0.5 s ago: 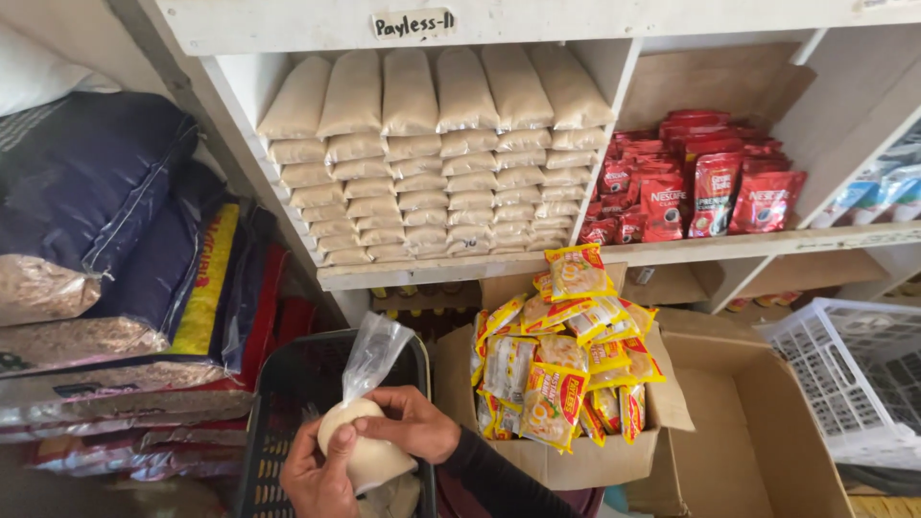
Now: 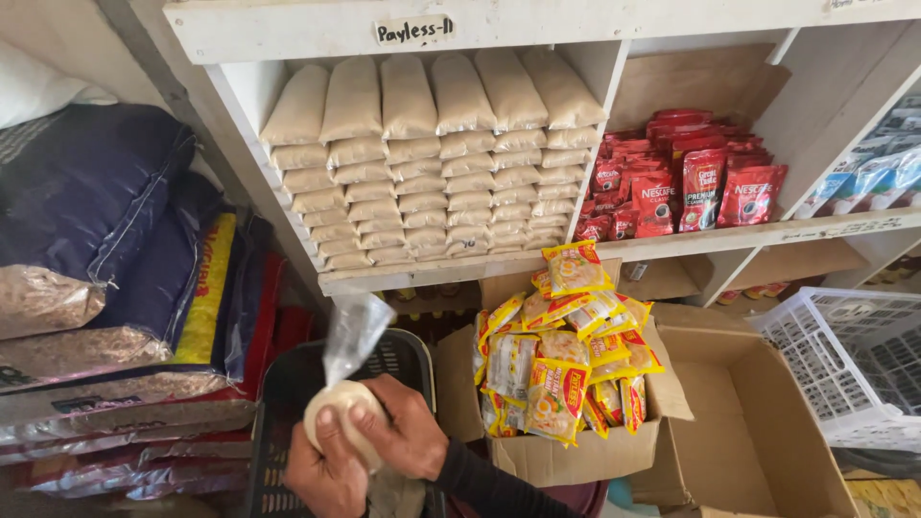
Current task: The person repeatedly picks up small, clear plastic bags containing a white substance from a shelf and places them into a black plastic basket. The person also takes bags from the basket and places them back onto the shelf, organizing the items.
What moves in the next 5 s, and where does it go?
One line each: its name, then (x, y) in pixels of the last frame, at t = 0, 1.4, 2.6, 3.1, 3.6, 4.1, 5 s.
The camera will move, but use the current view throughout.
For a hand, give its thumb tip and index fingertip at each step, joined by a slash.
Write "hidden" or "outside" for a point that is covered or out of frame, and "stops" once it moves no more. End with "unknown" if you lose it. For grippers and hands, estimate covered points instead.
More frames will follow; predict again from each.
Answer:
small clear bag of white sugar: (345, 420) (333, 328) outside outside hidden hidden hidden
small clear bag of white sugar: hidden hidden hidden hidden hidden (310, 313) (375, 495)
left hand: (324, 409)/(334, 404) (329, 354)/(328, 335) outside outside outside (284, 192)/(281, 178) (362, 491)/(366, 496)
right hand: (359, 406)/(350, 400) (358, 361)/(349, 325) outside outside outside (326, 182)/(300, 159) (391, 485)/(396, 488)

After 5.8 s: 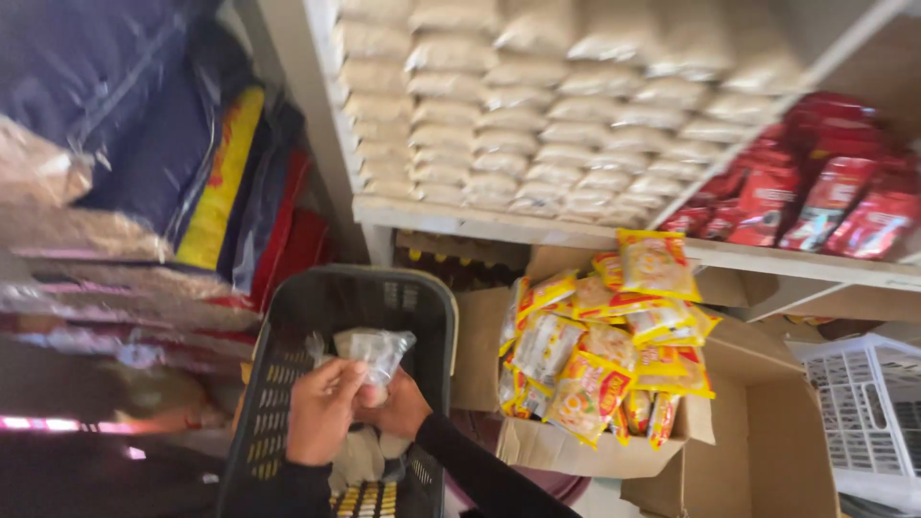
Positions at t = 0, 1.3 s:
small clear bag of white sugar: (368, 371) (648, 471)
left hand: (363, 369)/(370, 382) (660, 460)/(630, 378)
right hand: (351, 420)/(356, 370) (644, 487)/(640, 449)

